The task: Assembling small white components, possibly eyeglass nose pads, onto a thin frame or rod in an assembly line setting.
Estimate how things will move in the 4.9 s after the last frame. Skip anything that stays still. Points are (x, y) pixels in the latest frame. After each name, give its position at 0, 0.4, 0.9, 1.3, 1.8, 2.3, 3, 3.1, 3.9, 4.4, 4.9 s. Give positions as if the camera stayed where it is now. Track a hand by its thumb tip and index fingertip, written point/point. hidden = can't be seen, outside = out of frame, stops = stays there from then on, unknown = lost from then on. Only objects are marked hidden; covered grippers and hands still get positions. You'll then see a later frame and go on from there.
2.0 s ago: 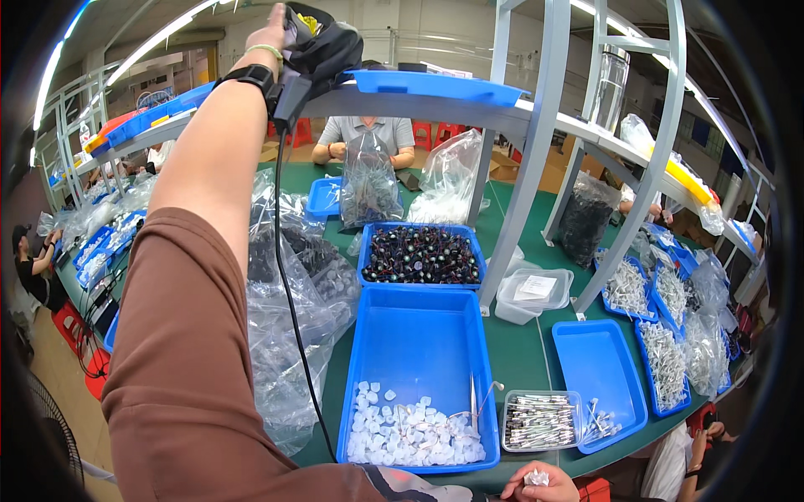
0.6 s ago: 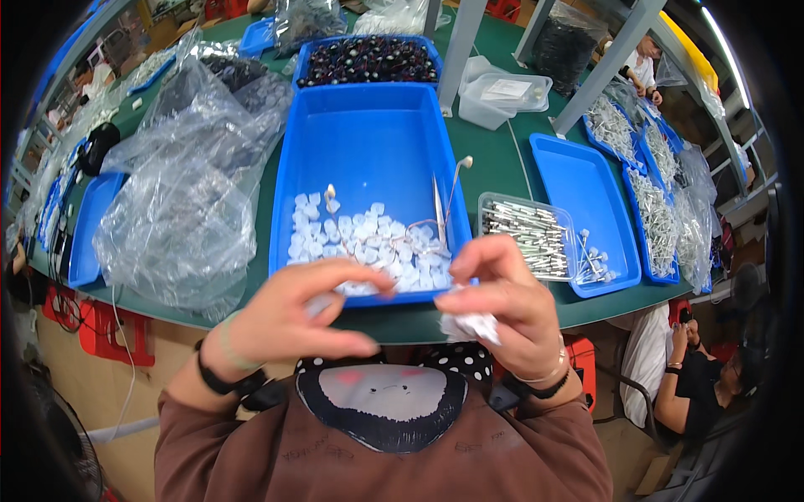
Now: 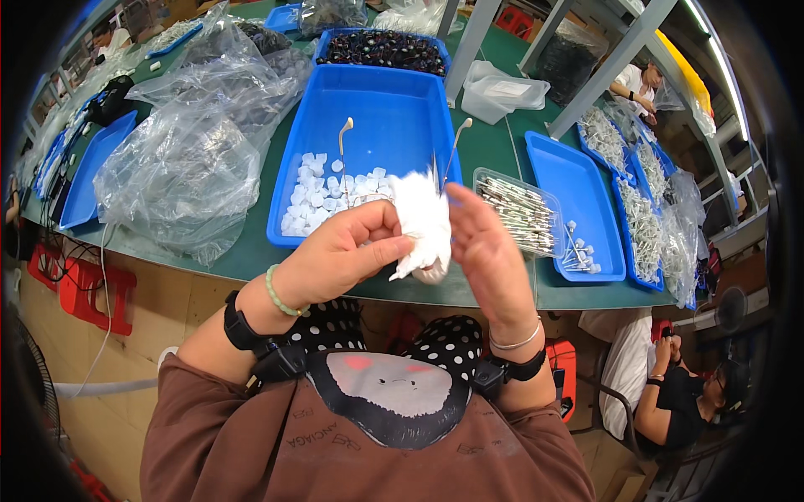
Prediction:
thin-framed eyeglasses: (377, 195) (377, 195) (377, 195) (377, 195) (402, 184) (404, 176) (408, 177) (409, 174) (409, 181) (414, 176) (408, 178)
white tissue: (422, 226) (458, 186) (468, 126) (467, 124) (461, 116) (453, 140) (473, 192) (481, 162) (485, 148) (480, 158) (469, 156)
left hand: (410, 241)/(410, 241) (447, 200)/(443, 180) (442, 132)/(436, 129) (444, 116)/(448, 118) (468, 143)/(471, 150) (474, 158)/(477, 156) (472, 150)/(477, 155) (473, 157)/(480, 154) (484, 149)/(482, 134) (481, 159)/(482, 156) (476, 155)/(473, 152)
right hand: (456, 232)/(454, 193) (465, 208)/(483, 194) (500, 145)/(501, 123) (496, 125)/(488, 116) (476, 103)/(451, 97) (481, 129)/(446, 109) (477, 196)/(479, 189) (477, 202)/(485, 189) (490, 159)/(488, 152) (490, 159)/(489, 159) (517, 122)/(527, 81)

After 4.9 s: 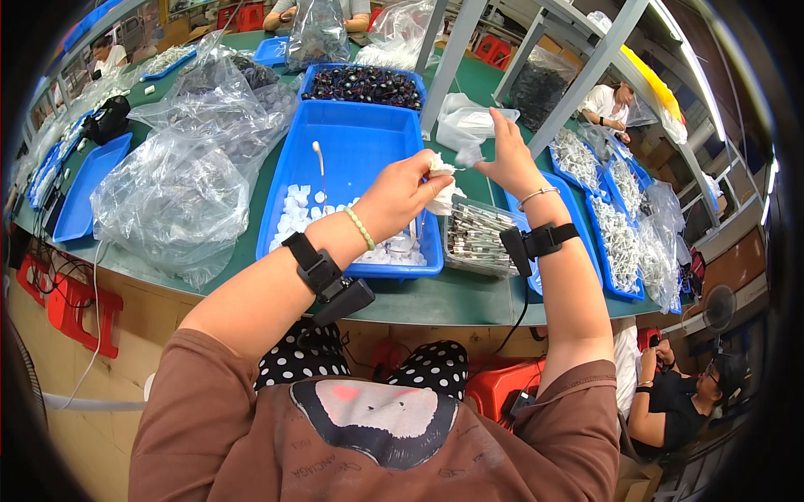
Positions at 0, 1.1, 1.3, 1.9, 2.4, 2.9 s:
thin-framed eyeglasses: (383, 205) (385, 208) (381, 213) (389, 214) (394, 211) (427, 197)
white tissue: (440, 183) (443, 183) (442, 184) (451, 209) (447, 197) (453, 193)
torn white tissue piece: (469, 156) hidden hidden (449, 163) stops
left hand: (446, 182)/(444, 179) (456, 206)/(446, 219) (451, 207)/(441, 222) (459, 200)/(465, 204) (461, 213)/(455, 220) (461, 224)/(453, 223)
right hand: (486, 149)/(495, 110) (450, 182)/(442, 168) (432, 195)/(430, 170) (459, 186)/(463, 165) (455, 194)/(451, 174) (446, 216)/(452, 195)

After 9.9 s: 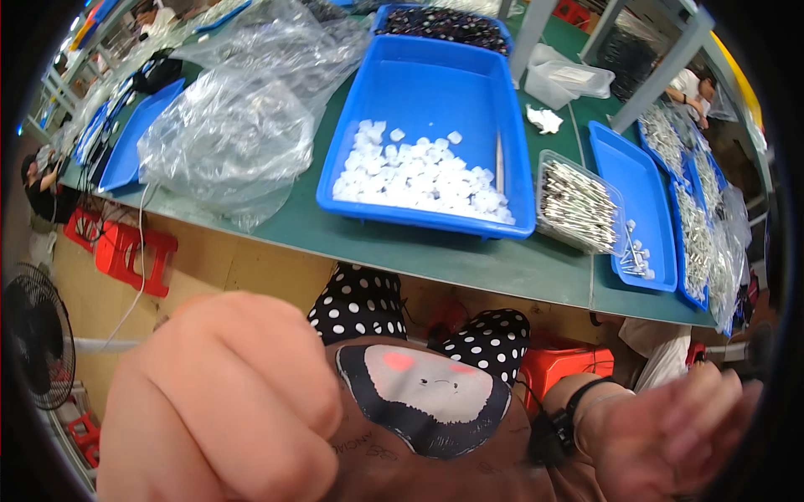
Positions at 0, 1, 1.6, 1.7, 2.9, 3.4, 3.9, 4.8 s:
handful of white plastic caps: hidden hidden (385, 331) (385, 328) hidden (397, 300) (417, 323) (473, 296)
left hand: outside (351, 313)/(371, 313) (405, 318)/(405, 326) (405, 319)/(405, 328) (402, 300)/(408, 308) (409, 288)/(422, 288) (450, 301)/(452, 324) (501, 308)/(510, 296)

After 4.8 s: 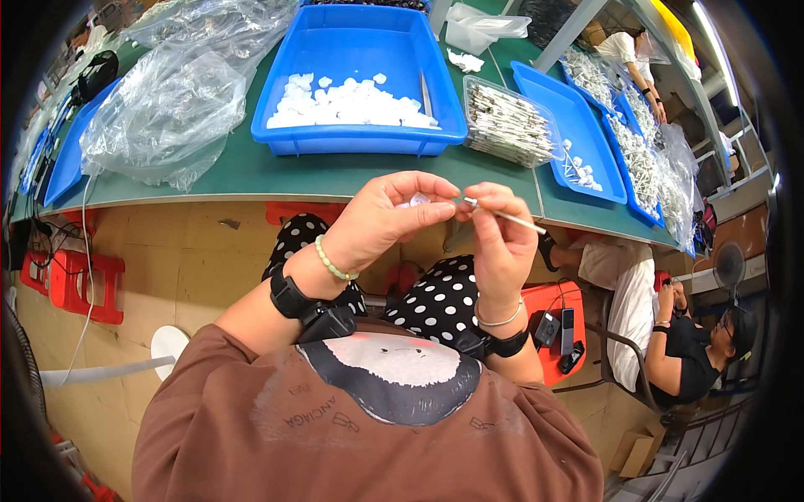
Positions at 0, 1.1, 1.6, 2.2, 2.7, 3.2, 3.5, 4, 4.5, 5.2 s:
thin white rod with metal tip: (505, 216) (482, 211) (476, 217) (483, 220) (502, 206) (496, 211) (490, 210) (504, 210) (488, 210) (480, 220)
small white plastic cap: hidden hidden hidden hidden hidden (409, 202) (418, 217) (433, 186) (433, 207) (425, 200)
handful of white plastic caps: (416, 201) (397, 196) (398, 197) (400, 197) (396, 209) (391, 220) (397, 233) (391, 213) (393, 234) (390, 229)
left hand: (447, 206)/(455, 195) (429, 191)/(434, 186) (429, 189)/(429, 192) (428, 196)/(431, 193) (422, 175)/(429, 177) (406, 193)/(426, 193) (411, 214)/(438, 203) (418, 179)/(430, 168) (421, 202)/(434, 191) (414, 196)/(428, 187)
right hand: (479, 213)/(480, 198) (459, 210)/(466, 191) (452, 214)/(462, 198) (457, 214)/(466, 199) (482, 204)/(486, 190) (469, 210)/(477, 196) (464, 213)/(472, 197) (476, 211)/(487, 195) (460, 212)/(466, 196) (449, 218)/(458, 200)

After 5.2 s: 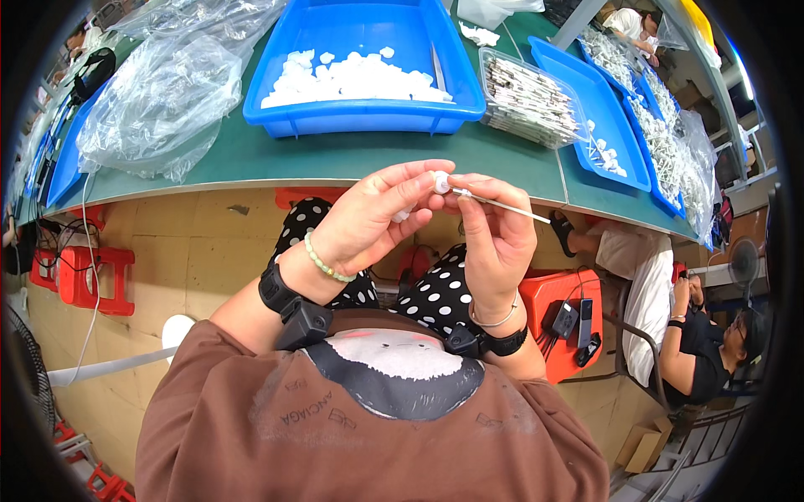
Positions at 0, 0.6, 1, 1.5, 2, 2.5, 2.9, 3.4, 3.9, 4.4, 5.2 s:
thin white rod with metal tip: (501, 206) (500, 198) (494, 199) (497, 200) (496, 201) (489, 206) (488, 208) (487, 207) (483, 204) (513, 196) (509, 199)
small white plastic cap: (440, 182) (437, 177) (436, 178) (439, 180) (438, 181) (436, 181) (436, 181) (435, 183) (436, 187) (457, 182) (453, 197)
handful of white plastic caps: (401, 215) (401, 209) (402, 208) (404, 212) (403, 211) (404, 208) (402, 210) (399, 213) (395, 201) (390, 188) (392, 199)
left hand: (427, 177)/(442, 167) (423, 164)/(446, 168) (420, 166)/(444, 169) (423, 167)/(449, 176) (425, 168)/(447, 173) (426, 167)/(449, 177) (424, 168)/(446, 179) (427, 170)/(445, 181) (427, 177)/(446, 185) (440, 197)/(446, 175) (435, 210)/(443, 191)
right hand: (466, 203)/(477, 182) (464, 199)/(467, 180) (459, 194)/(464, 179) (460, 198)/(464, 185) (460, 199)/(462, 181) (458, 201)/(458, 180) (456, 204)/(456, 180) (457, 204)/(456, 181) (464, 198)/(450, 180) (475, 196)/(471, 176) (484, 202)/(476, 189)

